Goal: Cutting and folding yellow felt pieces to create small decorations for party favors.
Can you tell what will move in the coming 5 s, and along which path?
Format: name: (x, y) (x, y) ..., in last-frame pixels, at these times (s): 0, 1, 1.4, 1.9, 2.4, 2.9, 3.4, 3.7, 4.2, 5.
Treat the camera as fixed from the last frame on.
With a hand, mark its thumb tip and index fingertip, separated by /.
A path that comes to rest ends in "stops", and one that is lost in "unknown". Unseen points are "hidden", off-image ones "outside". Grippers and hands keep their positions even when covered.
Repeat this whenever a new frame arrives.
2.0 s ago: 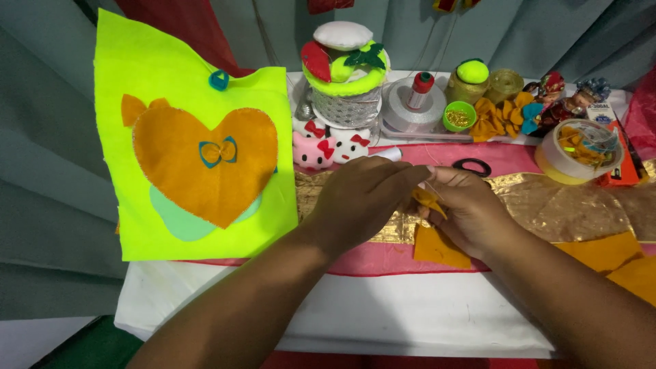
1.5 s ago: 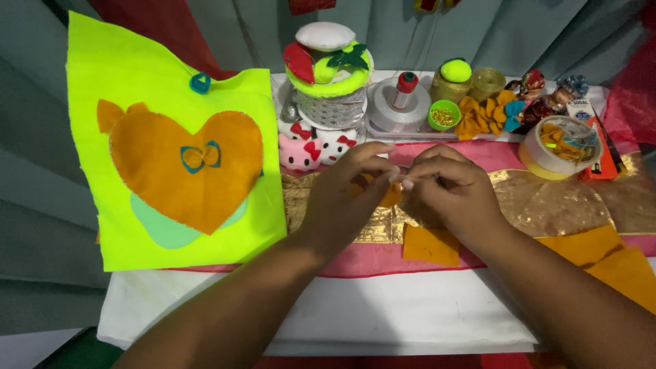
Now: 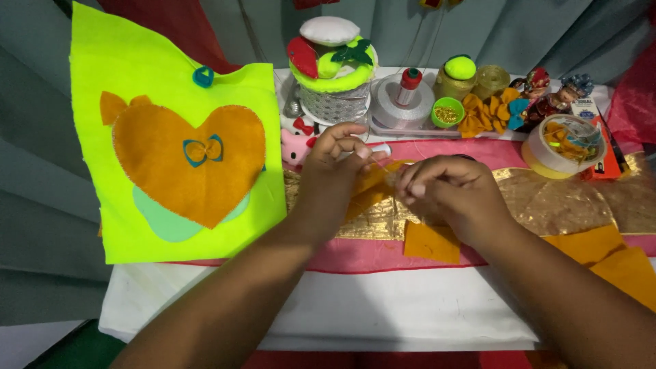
small yellow felt bow: (388, 177) (394, 172) (398, 178) (408, 155) (381, 151) (383, 151) (359, 137) (363, 136) (366, 137) (366, 140)
black-handled scissors: (458, 159) (458, 159) (458, 159) (458, 159) (458, 159) (444, 167) (433, 146) (427, 148) (426, 145) (423, 146)
left hand: (366, 148)/(366, 128) (378, 156)/(384, 148) (376, 162)/(381, 146) (352, 159)/(340, 127) (380, 160)/(382, 151) (380, 160)/(377, 151) (358, 148)/(358, 130) (359, 145)/(362, 127) (362, 147)/(365, 128) (358, 152)/(364, 142)
right hand: (413, 188)/(412, 191) (433, 166)/(431, 165) (409, 177)/(409, 145) (428, 153)/(426, 150) (462, 160)/(444, 146) (459, 187)/(451, 159) (456, 170)/(440, 126) (443, 165)/(438, 133) (441, 158)/(436, 135) (437, 158)/(433, 136)

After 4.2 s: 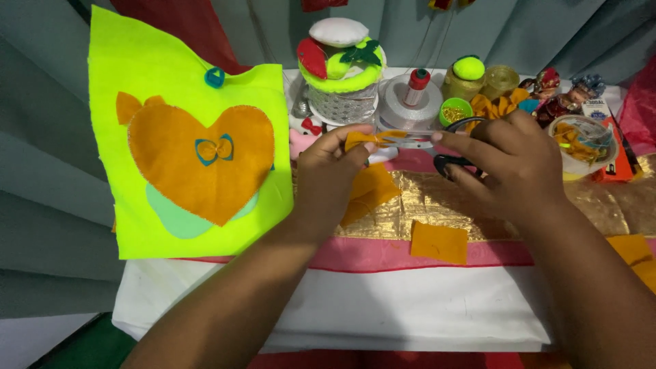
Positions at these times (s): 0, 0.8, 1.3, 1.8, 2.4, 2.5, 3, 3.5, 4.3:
small yellow felt bow: (374, 137) (373, 140) (373, 138) (372, 136) (375, 138) (375, 138) (390, 151) (409, 167) (410, 167)
black-handled scissors: (435, 145) (432, 145) (432, 147) (428, 150) (427, 150) (427, 150) (452, 158) (452, 169) hidden
left hand: (369, 147)/(373, 128) (366, 152)/(372, 141) (364, 152)/(370, 142) (361, 153)/(372, 144) (370, 151)/(377, 148) (368, 152)/(376, 147) (381, 151)/(380, 144) (397, 166)/(394, 153) (398, 167)/(394, 154)
right hand: (448, 158)/(444, 135) (445, 158)/(441, 136) (449, 155)/(442, 137) (441, 167)/(436, 142) (442, 172)/(433, 141) (445, 172)/(434, 142) (467, 166)/(446, 143) (446, 173)/(423, 147) (425, 167)/(425, 166)

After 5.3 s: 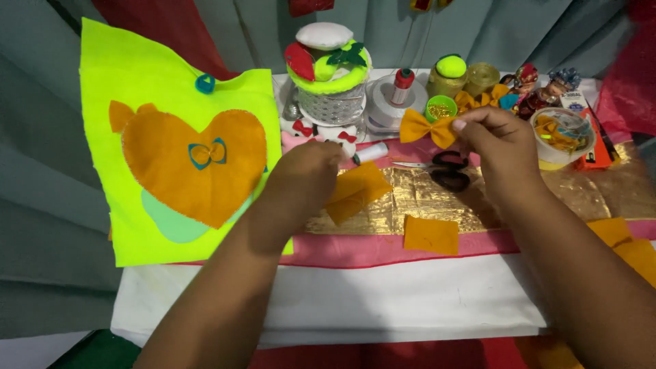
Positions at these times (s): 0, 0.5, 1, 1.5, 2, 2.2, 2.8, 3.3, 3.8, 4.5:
small yellow felt bow: (429, 129) (415, 197) (415, 191) stops
folded yellow felt sheet: (356, 192) (368, 182) (397, 186) (401, 178) (394, 172) (389, 169) (389, 160) (391, 164) (376, 157) (382, 149)
left hand: (344, 162)/(352, 150) (358, 191)/(344, 188) (396, 206)/(399, 182) (389, 194)/(393, 178) (394, 186)/(393, 176) (393, 181)/(395, 177) (386, 162)/(378, 181) (384, 163)/(384, 180) (370, 149)/(372, 151) (367, 145)/(374, 143)
right hand: (456, 122)/(455, 121) (432, 182)/(427, 177) (404, 162)/(390, 157) (453, 127)/(451, 124) (424, 153)/(424, 148) (395, 176)/(397, 150) (485, 103)/(487, 98) (403, 164)/(403, 142) (467, 128)/(466, 117) (426, 145)/(425, 141)

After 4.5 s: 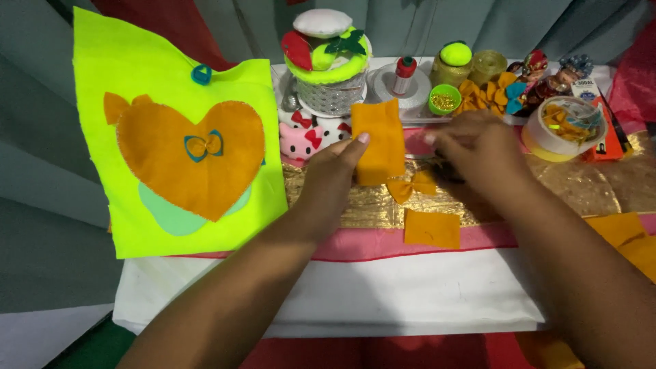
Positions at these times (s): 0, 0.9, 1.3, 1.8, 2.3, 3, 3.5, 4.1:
folded yellow felt sheet: (378, 141) (400, 165) (403, 156) (406, 160) (412, 168) (419, 166) (407, 159) (403, 176)
left hand: (366, 137)/(374, 135) (387, 143)/(391, 134) (392, 169)/(383, 121) (387, 151)/(387, 158) (372, 164)/(388, 147) (367, 161)/(383, 162) (389, 159)/(381, 134) (400, 170)/(402, 160)
right hand: (428, 137)/(428, 133) (424, 166)/(416, 111) (423, 176)/(412, 114) (411, 163)/(404, 135) (435, 154)/(420, 140) (455, 142)/(447, 143) (421, 157)/(433, 126) (408, 159)/(404, 151)

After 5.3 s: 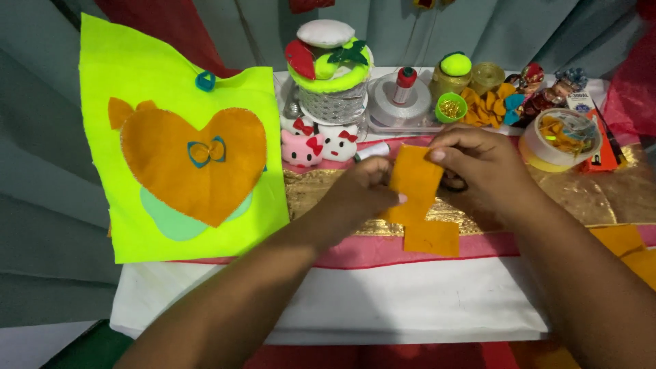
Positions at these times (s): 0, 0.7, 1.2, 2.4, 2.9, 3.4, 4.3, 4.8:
black-handled scissors: (451, 177) (448, 172) (465, 136) (406, 181) (411, 174) (409, 174) (399, 182) (399, 182)
folded yellow felt sheet: (413, 184) (377, 148) (372, 147) (356, 131) (362, 134) (357, 131) (347, 124) (347, 121)
left hand: (401, 196)/(402, 178) (377, 158)/(384, 146) (373, 157)/(350, 98) (375, 165)/(358, 120) (379, 162)/(361, 114) (371, 162)/(358, 115) (360, 145)/(352, 99) (356, 145)/(346, 100)
right hand: (431, 153)/(431, 154) (465, 187)/(455, 164) (456, 150)/(441, 130) (383, 199)/(390, 182) (382, 184)/(396, 176) (386, 188)/(396, 178) (379, 204)/(392, 189) (379, 203)/(393, 189)

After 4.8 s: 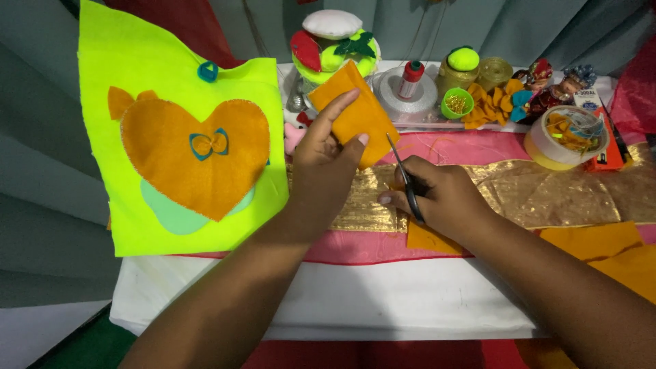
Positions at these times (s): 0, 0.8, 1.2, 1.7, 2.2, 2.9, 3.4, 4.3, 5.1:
black-handled scissors: (405, 177) (406, 183) (409, 179) (409, 180) (442, 158) (446, 146) (460, 140) (488, 120) (494, 117)
folded yellow felt sheet: (355, 114) (360, 115) (363, 118) (359, 121) (374, 148) (373, 130) (397, 168) (412, 149) (417, 160)
left hand: (363, 139)/(355, 92) (361, 136)/(359, 96) (361, 134)/(362, 98) (359, 131)/(362, 98) (377, 143)/(376, 114) (379, 145)/(362, 87) (398, 172)/(380, 97) (382, 143)/(379, 112) (396, 165)/(392, 127)
right hand: (385, 199)/(399, 185) (385, 207)/(397, 187) (389, 201)/(399, 184) (387, 201)/(399, 182) (404, 176)/(418, 155) (413, 164)/(426, 146) (425, 161)/(433, 140) (447, 137)/(465, 123) (455, 132)/(473, 117)

